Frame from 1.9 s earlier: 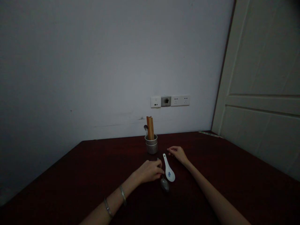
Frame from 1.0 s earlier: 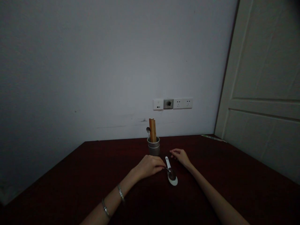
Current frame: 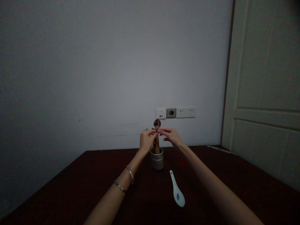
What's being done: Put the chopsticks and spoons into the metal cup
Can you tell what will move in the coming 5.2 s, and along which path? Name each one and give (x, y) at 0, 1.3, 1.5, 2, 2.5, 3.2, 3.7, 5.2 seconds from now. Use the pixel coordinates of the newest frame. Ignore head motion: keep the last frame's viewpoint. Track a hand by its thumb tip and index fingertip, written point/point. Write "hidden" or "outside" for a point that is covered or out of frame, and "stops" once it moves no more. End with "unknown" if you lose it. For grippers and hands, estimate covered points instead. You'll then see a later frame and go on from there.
metal spoon: (157, 130) (156, 139) (156, 141) (156, 144) (156, 147) (156, 149) (156, 149) (155, 147)
left hand: (158, 133)/(158, 131) (154, 153)/(147, 146) (156, 154)/(149, 146) (157, 151)/(152, 144) (157, 152)/(155, 146) stops
right hand: (159, 131)/(157, 131) (156, 137)/(156, 139) (156, 141)/(156, 143) (155, 145)/(155, 146) (155, 146)/(156, 147) (156, 148)/(156, 149) (158, 149)/(159, 150) (169, 160)/(168, 161)

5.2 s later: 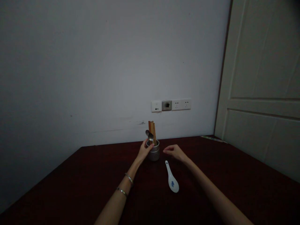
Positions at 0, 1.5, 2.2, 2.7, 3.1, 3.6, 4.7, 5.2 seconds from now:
white ceramic spoon: (172, 179) (171, 178) (160, 151) (158, 143) (154, 135) (153, 135) (155, 130) (155, 139)
left hand: (153, 144)/(150, 139) (135, 133)/(135, 133) (151, 157)/(150, 160) (153, 148)/(152, 153) (148, 129)/(149, 131) (151, 127)/(153, 128) (148, 141)/(142, 135) (154, 145)/(150, 138)
right hand: (164, 151)/(164, 152) (165, 163)/(165, 163) (164, 137)/(163, 136) (166, 132)/(166, 133) (161, 140)/(163, 140) (155, 127)/(155, 128) (158, 124)/(159, 125) (158, 133)/(159, 135)

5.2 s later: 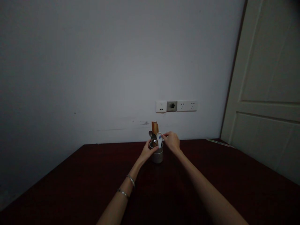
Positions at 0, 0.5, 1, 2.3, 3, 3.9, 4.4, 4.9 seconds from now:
white ceramic spoon: (160, 140) (159, 144) (158, 145) (158, 146) (158, 146) (154, 146) stops
right hand: (162, 135)/(163, 136) (161, 139)/(162, 141) (161, 142)/(162, 144) (161, 138)/(162, 138) (155, 134)/(155, 135) (158, 134)/(158, 134) (159, 134)/(159, 133) (171, 145)/(171, 143)

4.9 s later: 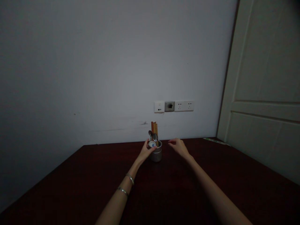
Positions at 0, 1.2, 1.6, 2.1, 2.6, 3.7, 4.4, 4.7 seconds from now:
metal spoon: (155, 138) (155, 138) (155, 138) (155, 138) (155, 138) (155, 138) (137, 137) (111, 143)
white ceramic spoon: (152, 144) (152, 143) (152, 143) (152, 143) (152, 143) (152, 144) (135, 142) (108, 149)
metal cup: (156, 153) (156, 153) (156, 153) (156, 153) (156, 153) (156, 153) (139, 152) (111, 157)
long-handled metal spoon: (151, 136) (151, 136) (151, 136) (151, 136) (151, 136) (151, 135) (133, 134) (106, 139)
left hand: (156, 146)/(150, 138) (139, 165)/(136, 158) (139, 165)/(137, 159) (138, 166)/(137, 160) (151, 156)/(142, 146) (160, 150)/(154, 144) (142, 147)/(136, 143) (117, 152)/(110, 148)
right hand: (169, 143)/(169, 142) (185, 167)/(183, 161) stops

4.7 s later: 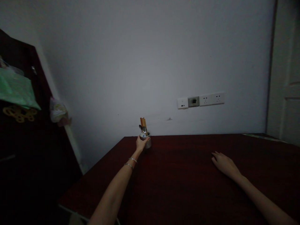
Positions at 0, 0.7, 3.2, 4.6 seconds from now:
metal spoon: (144, 132) (123, 140) stops
white ceramic spoon: (143, 136) (121, 144) stops
metal cup: (146, 141) (125, 149) stops
long-handled metal spoon: (141, 129) (120, 137) stops
left hand: (149, 138)/(144, 136) (128, 145)/(123, 144) unknown
right hand: (213, 158)/(212, 154) (213, 158)/(213, 154) (143, 136)/(141, 134) (124, 140)/(124, 142)

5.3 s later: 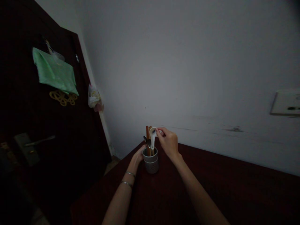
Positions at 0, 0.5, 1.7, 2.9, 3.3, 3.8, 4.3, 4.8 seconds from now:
white ceramic spoon: (153, 136) (168, 140) (169, 158) (169, 162) stops
long-handled metal spoon: (146, 141) (146, 141) (146, 141) (146, 142) (146, 142) (140, 138) (138, 134) (145, 133)
left hand: (152, 146)/(152, 147) (152, 145)/(154, 148) (152, 146)/(153, 148) (144, 142)/(144, 141) (144, 138)/(144, 138) (136, 126)/(135, 127) (131, 123)/(130, 123) (139, 121)/(138, 121)
right hand: (158, 130)/(157, 130) (171, 132)/(171, 134) (172, 154)/(172, 155) (153, 155)/(152, 145) (152, 156)/(149, 148) (152, 158)/(149, 149) (153, 157)/(149, 147) (166, 133)/(163, 133)

